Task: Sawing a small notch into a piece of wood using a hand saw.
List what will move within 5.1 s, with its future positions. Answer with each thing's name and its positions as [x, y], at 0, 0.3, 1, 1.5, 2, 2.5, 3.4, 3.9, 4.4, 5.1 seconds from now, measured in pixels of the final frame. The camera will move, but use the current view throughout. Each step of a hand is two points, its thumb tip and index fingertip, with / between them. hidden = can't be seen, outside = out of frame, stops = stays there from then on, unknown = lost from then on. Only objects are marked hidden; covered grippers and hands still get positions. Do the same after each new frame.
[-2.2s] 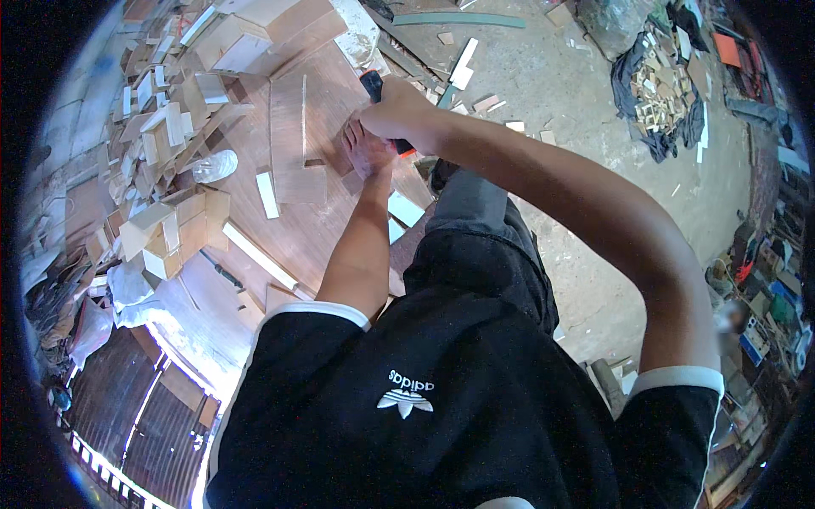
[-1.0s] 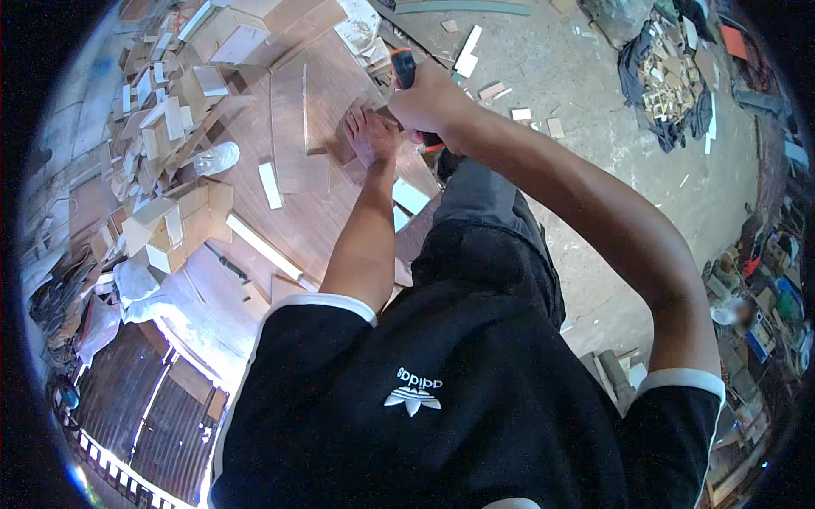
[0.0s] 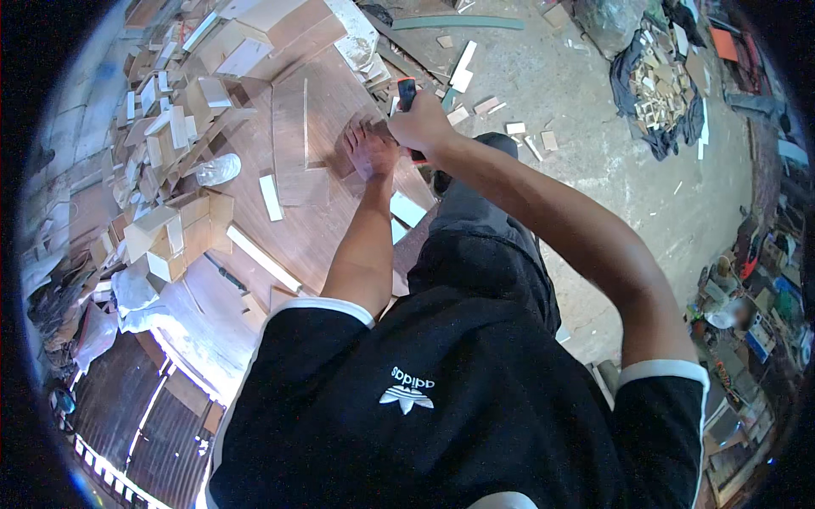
hand saw with orange and black handle: [406, 104] [411, 101] [402, 105] [417, 102] [418, 104] [408, 102] [403, 104] [409, 106] [451, 84] [426, 133]
wood strip with one white marked face: [387, 130] [392, 134] [387, 140] [393, 140] [396, 142] [390, 142] [389, 143] [392, 142] [406, 150] [393, 154]
left hand: [381, 134]/[364, 121] [382, 136]/[364, 122] [374, 141]/[357, 126] [379, 138]/[363, 123] [381, 135]/[364, 121] [385, 135]/[364, 123] [380, 134]/[362, 123] [379, 132]/[363, 122] [373, 135]/[362, 122] [368, 144]/[361, 139]
right hand: [393, 119]/[396, 118] [393, 117]/[396, 116] [389, 115]/[394, 115] [397, 114]/[402, 110] [396, 114]/[403, 109] [389, 111]/[394, 108] [388, 118]/[393, 115] [396, 116]/[400, 114] [460, 72]/[472, 75] [411, 149]/[420, 142]

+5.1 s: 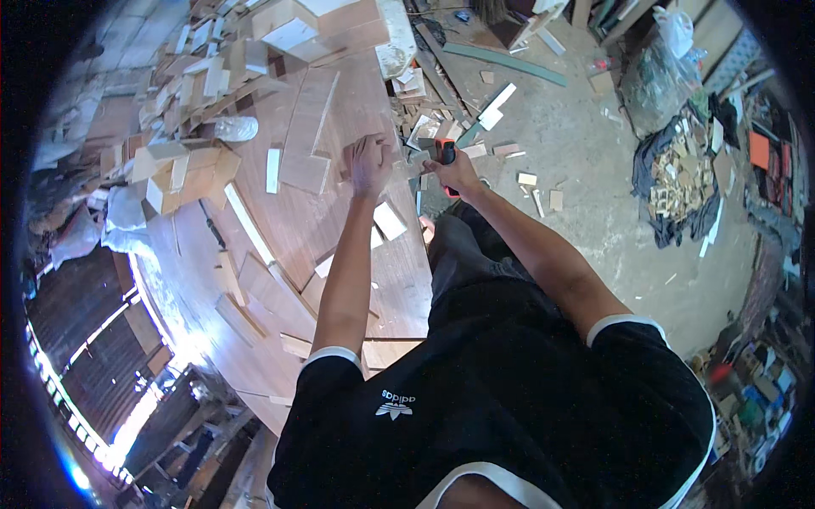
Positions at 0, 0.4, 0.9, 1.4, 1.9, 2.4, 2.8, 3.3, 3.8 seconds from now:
hand saw with orange and black handle: [442, 154] [458, 147] [519, 209] [507, 262] [501, 258] [496, 261] [501, 266] [507, 262] [507, 260]
wood strip with one white marked face: [405, 163] [393, 165] [449, 222] [454, 310] [421, 285] [423, 313] [432, 311] [438, 314] [438, 315]
left hand: [385, 146]/[381, 139] [386, 180]/[380, 166] [424, 249]/[416, 217] [435, 331]/[428, 298] [436, 314]/[406, 291] [431, 326]/[411, 296] [432, 333]/[415, 290] [394, 331]/[400, 315] [402, 331]/[401, 322]
right hand: [423, 164]/[434, 161] [442, 161]/[447, 154] [519, 238]/[518, 226] [507, 300]/[526, 283] [498, 299]/[503, 267] [488, 296]/[500, 283] [498, 295]/[512, 290] [507, 298]/[511, 288] [509, 294]/[523, 290]

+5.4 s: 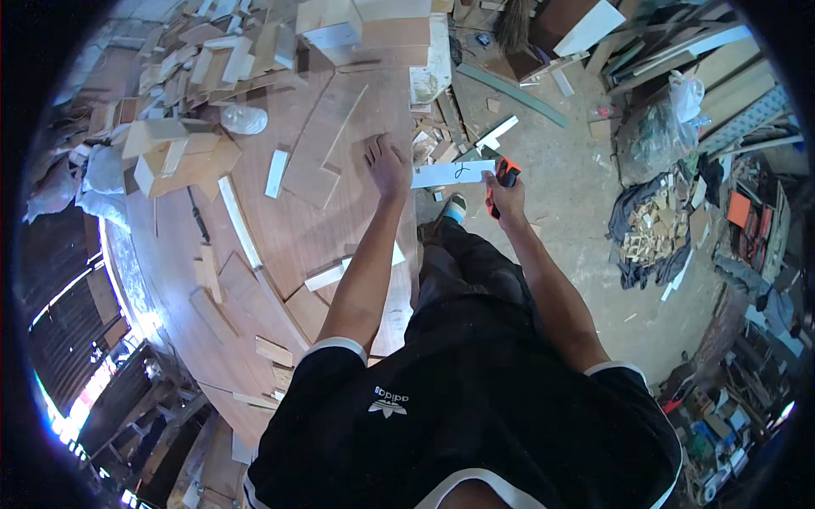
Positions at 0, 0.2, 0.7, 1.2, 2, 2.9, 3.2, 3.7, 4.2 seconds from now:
hand saw with orange and black handle: [502, 171] [506, 172] [529, 179] [467, 165] [442, 118] [451, 117] [434, 110] [418, 106] [427, 109]
wood strip with one white marked face: [441, 174] [446, 176] [441, 178] [427, 176] [423, 181] [422, 181] [422, 181] [430, 175] [431, 176]
left hand: [395, 144]/[389, 133] [401, 147]/[396, 134] [396, 148]/[389, 134] [405, 143]/[397, 130] [415, 148]/[395, 131] [416, 147]/[393, 131] [415, 147]/[395, 129] [405, 150]/[391, 130] [407, 145]/[391, 132]
right hand: [486, 171]/[493, 178] [493, 177]/[500, 181] [531, 218]/[538, 218] [467, 177]/[473, 183] [421, 127]/[421, 127] [428, 125]/[429, 126] [416, 118]/[418, 119] [398, 123]/[401, 127] [408, 123]/[409, 126]

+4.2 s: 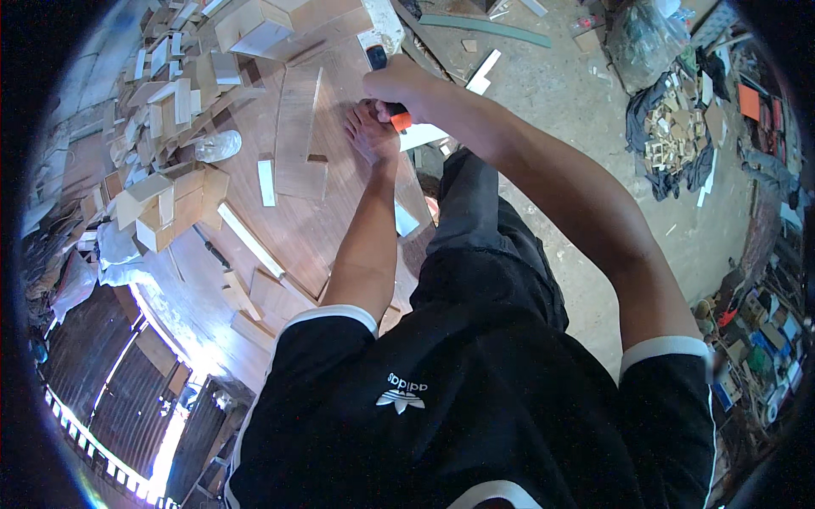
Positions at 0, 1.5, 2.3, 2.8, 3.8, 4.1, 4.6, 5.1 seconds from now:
hand saw with orange and black handle: [381, 71] [401, 85] [366, 95] [397, 88] [372, 91] [401, 83] [408, 85] [386, 84]
right hand: [366, 93]/[370, 95] [387, 88]/[388, 91] [360, 115]/[370, 119] [386, 96]/[387, 97] [370, 106]/[372, 110] [382, 94]/[385, 94] [390, 92]/[396, 90] [375, 95]/[379, 97]

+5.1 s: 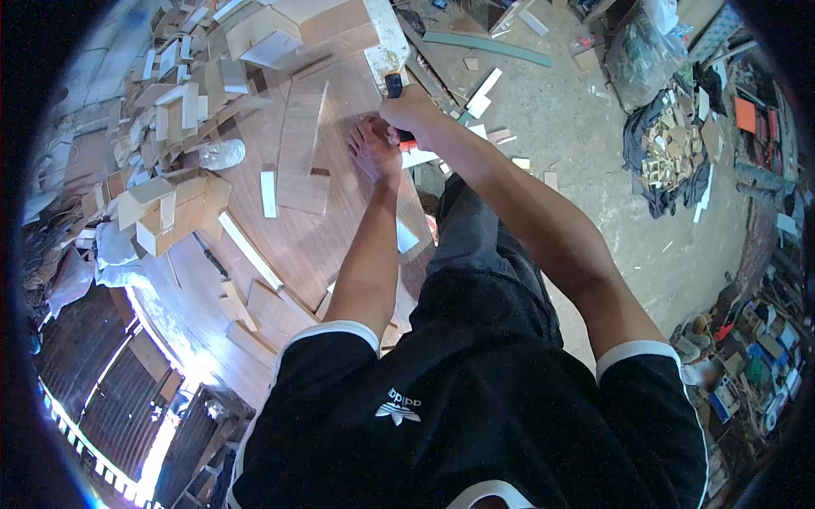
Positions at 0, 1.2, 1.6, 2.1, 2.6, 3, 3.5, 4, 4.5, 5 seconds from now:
hand saw with orange and black handle: [396, 97] [414, 96] [402, 93] [418, 92] [408, 92] [384, 97] [411, 92] [415, 94] [401, 97] [393, 97]
right hand: [385, 107]/[389, 109] [397, 105]/[401, 105] [385, 110]/[388, 113] [399, 99]/[402, 101] [395, 104]/[399, 102] [380, 112]/[382, 116] [391, 105]/[394, 107] [395, 102]/[401, 100] [383, 110]/[385, 109] [381, 110]/[385, 110]

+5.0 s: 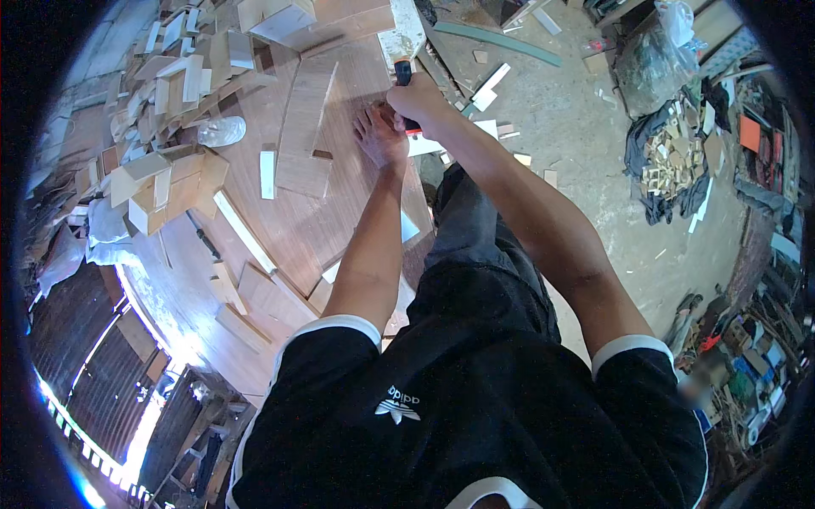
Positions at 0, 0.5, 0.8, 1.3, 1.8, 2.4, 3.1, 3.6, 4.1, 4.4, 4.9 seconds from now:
hand saw with orange and black handle: [404, 84] [406, 79] [399, 83] [397, 81] [410, 74] [400, 86] [431, 90] [380, 94] [422, 86] [424, 85] [428, 83]
right hand: [391, 96]/[394, 96] [391, 93]/[395, 92] [388, 95]/[389, 99] [384, 93]/[385, 99] [387, 94]/[389, 99] [393, 95]/[396, 99] [413, 96]/[418, 95] [381, 103]/[387, 111] [404, 93]/[405, 96] [403, 92]/[407, 91] [411, 88]/[415, 88]

